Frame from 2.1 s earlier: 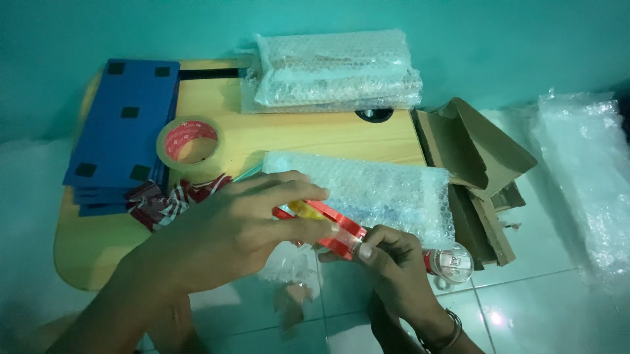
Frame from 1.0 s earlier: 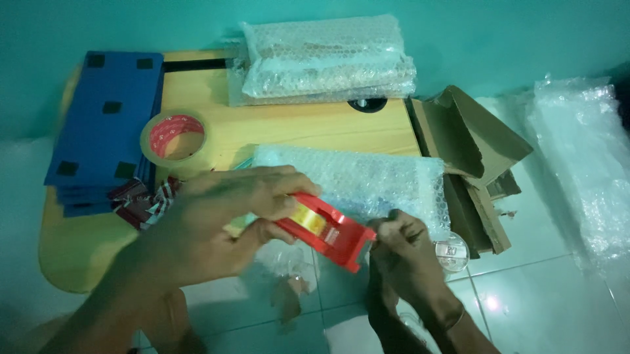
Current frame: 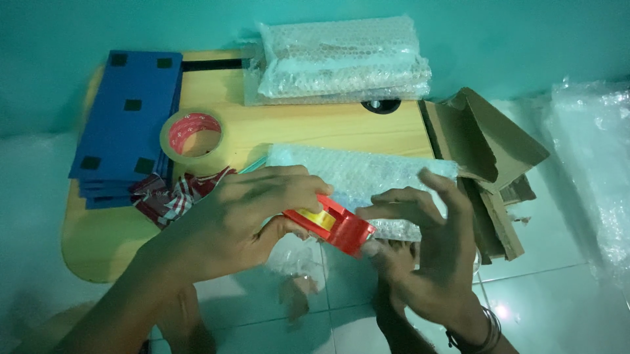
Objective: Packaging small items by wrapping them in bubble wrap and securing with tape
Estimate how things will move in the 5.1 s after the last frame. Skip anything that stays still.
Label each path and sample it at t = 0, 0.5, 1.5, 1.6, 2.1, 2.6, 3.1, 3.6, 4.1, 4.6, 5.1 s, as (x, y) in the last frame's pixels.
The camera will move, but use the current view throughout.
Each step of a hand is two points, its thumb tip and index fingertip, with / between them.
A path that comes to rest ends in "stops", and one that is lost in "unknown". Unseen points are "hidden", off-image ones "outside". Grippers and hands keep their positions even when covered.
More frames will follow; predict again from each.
red tape dispenser: (330, 223) (324, 217) (349, 221) (350, 220) (352, 224) (347, 219) (270, 128) (236, 90) (214, 105) stops
left hand: (290, 228)/(318, 197) (284, 211)/(317, 195) (313, 223)/(340, 210) (313, 225)/(344, 210) (307, 226)/(344, 213) (308, 221)/(333, 196) (255, 139)/(269, 96) (218, 95)/(243, 62) (272, 148)/(280, 119) (303, 195)/(303, 190) (254, 217)/(262, 176)
right hand: (366, 247)/(419, 168) (357, 241)/(384, 165) (385, 235)/(413, 201) (383, 238)/(412, 204) (378, 245)/(417, 216) (378, 237)/(396, 206) (397, 216)/(395, 201) (385, 242)/(411, 158) (349, 235)/(380, 164) (330, 220)/(352, 167) (302, 218)/(294, 187)

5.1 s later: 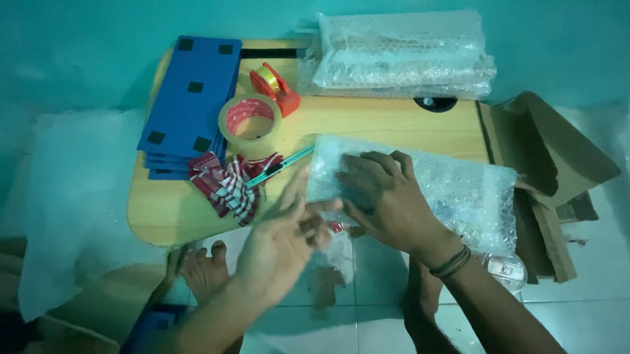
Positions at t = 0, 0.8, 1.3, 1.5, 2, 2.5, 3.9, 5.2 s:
red tape dispenser: (275, 89) (275, 89) (275, 89) (275, 89) (275, 89) (275, 89) (275, 89) (269, 76)
left hand: (301, 202)/(307, 163) (326, 235)/(331, 197) (316, 228)/(325, 187) (320, 227)/(330, 191) (333, 250)/(331, 198) (335, 241)/(334, 203) (299, 218)/(332, 196) (244, 82)/(264, 53)
right hand: (342, 208)/(337, 176) (341, 211)/(336, 194) (342, 217)/(341, 197) (343, 216)/(345, 177) (338, 210)/(332, 187) (341, 213)/(332, 185) (340, 209)/(341, 184) (351, 187)/(345, 168)

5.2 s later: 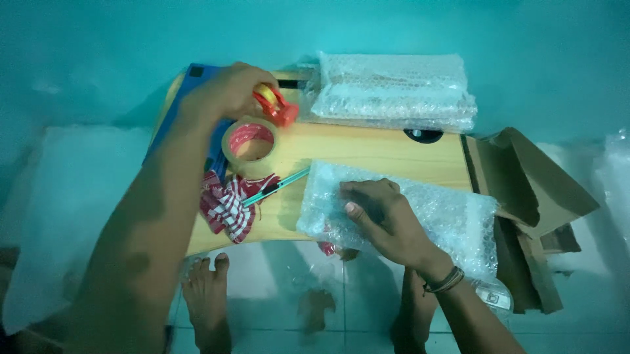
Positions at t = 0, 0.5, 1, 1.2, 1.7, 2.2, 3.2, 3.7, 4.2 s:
red tape dispenser: (275, 104) (344, 160) (353, 179) (350, 174) (370, 172) (371, 177) (354, 145) (326, 125) (343, 140)
left hand: (250, 109)/(271, 84) (308, 142)/(350, 122) (323, 160)/(356, 143) (310, 160)/(354, 139) (324, 153)/(369, 142) (315, 156)/(392, 158) (310, 136)/(361, 120) (307, 127)/(327, 104) (330, 151)/(352, 138)
right hand: (348, 210)/(342, 192) (374, 188)/(373, 164) (359, 193)/(364, 187) (369, 199)/(367, 214) (399, 206)/(396, 217) (401, 210)/(398, 217) (439, 224)/(429, 221) (428, 231)/(432, 222) (428, 229)/(463, 192)

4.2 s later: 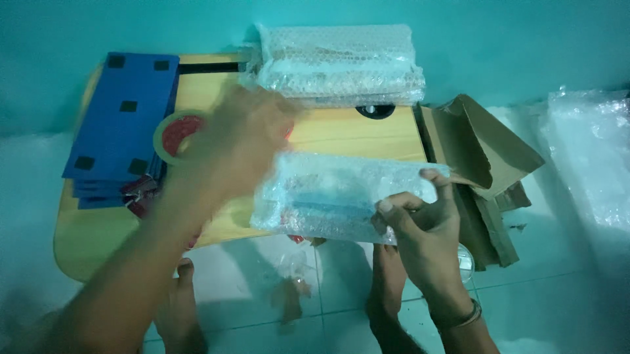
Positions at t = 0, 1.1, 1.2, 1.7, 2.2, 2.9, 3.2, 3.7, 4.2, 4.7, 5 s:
red tape dispenser: (288, 129) (288, 129) (288, 129) (288, 129) (288, 129) (288, 129) (288, 129) (288, 129) (270, 120) (318, 176) (316, 191)
left hand: (282, 139)/(304, 124) (355, 191)/(353, 200) (357, 196)/(354, 203) (354, 202)/(351, 208) (354, 202)/(350, 213) (345, 225)/(359, 205) (344, 209)/(358, 185) (215, 126)/(241, 79) (243, 130)/(250, 103) (281, 165)/(317, 146) (281, 169)/(327, 160)
right hand: (388, 208)/(418, 168) (390, 206)/(396, 189) (374, 219)/(376, 196) (364, 217)/(363, 207) (362, 222)/(368, 213) (362, 219)/(364, 208) (370, 222)/(375, 184) (417, 202)/(430, 185) (388, 217)/(389, 198) (341, 205)/(341, 182) (336, 209)/(342, 203)

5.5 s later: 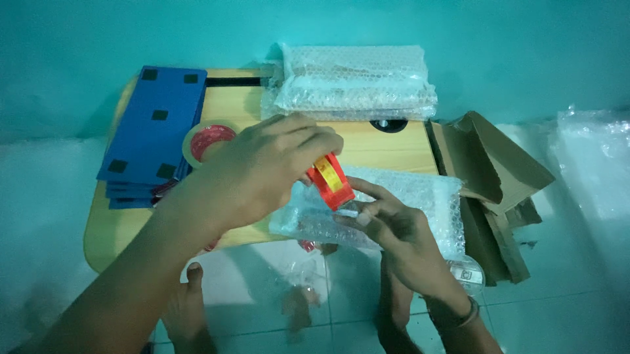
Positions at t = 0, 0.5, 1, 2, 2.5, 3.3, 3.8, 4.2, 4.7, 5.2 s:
red tape dispenser: (330, 180) (341, 185) (345, 196) (350, 202) (339, 198) (283, 122) (277, 129) stops
left hand: (285, 169)/(328, 151) (289, 171)/(335, 149) (292, 172)/(338, 168) (298, 177)/(341, 173) (293, 180)/(325, 156) (265, 130)/(268, 101) (424, 218)/(432, 213) (452, 219)/(448, 219) (435, 198)/(434, 206) (421, 216)/(419, 221)
right hand: (361, 219)/(355, 233) (372, 219)/(371, 226) (372, 231)/(369, 234) (374, 240)/(368, 241) (404, 244)/(405, 252) (433, 222)/(473, 186) (469, 217)/(470, 198) (482, 217)/(477, 197) (433, 236)/(445, 201) (415, 249)/(420, 220)

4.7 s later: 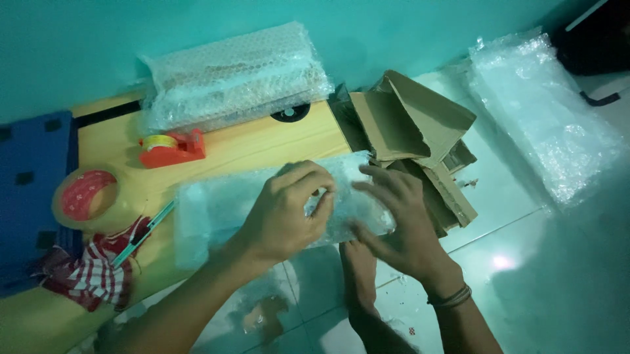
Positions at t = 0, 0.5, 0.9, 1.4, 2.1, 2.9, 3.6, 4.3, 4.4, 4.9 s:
bubble-wrapped package: (281, 209) (281, 209) (281, 209) (281, 209) (281, 209) (283, 211) (282, 214) (313, 244) (324, 253) (304, 283)
left hand: (334, 183)/(335, 193) (337, 201)/(338, 206) (333, 203)/(346, 203) (333, 186)/(332, 190) (339, 221)/(349, 213) (283, 229)/(289, 205) (260, 214)/(248, 175) (266, 296)/(265, 249) (266, 313)/(263, 242) (259, 311)/(272, 270)
right hand: (353, 218)/(355, 179) (340, 236)/(342, 203) (339, 234)/(343, 199) (341, 235)/(337, 204) (344, 238)/(342, 199) (346, 232)/(352, 205) (376, 212)/(371, 220) (394, 220)/(395, 210) (403, 222)/(402, 221) (330, 277)/(344, 235)

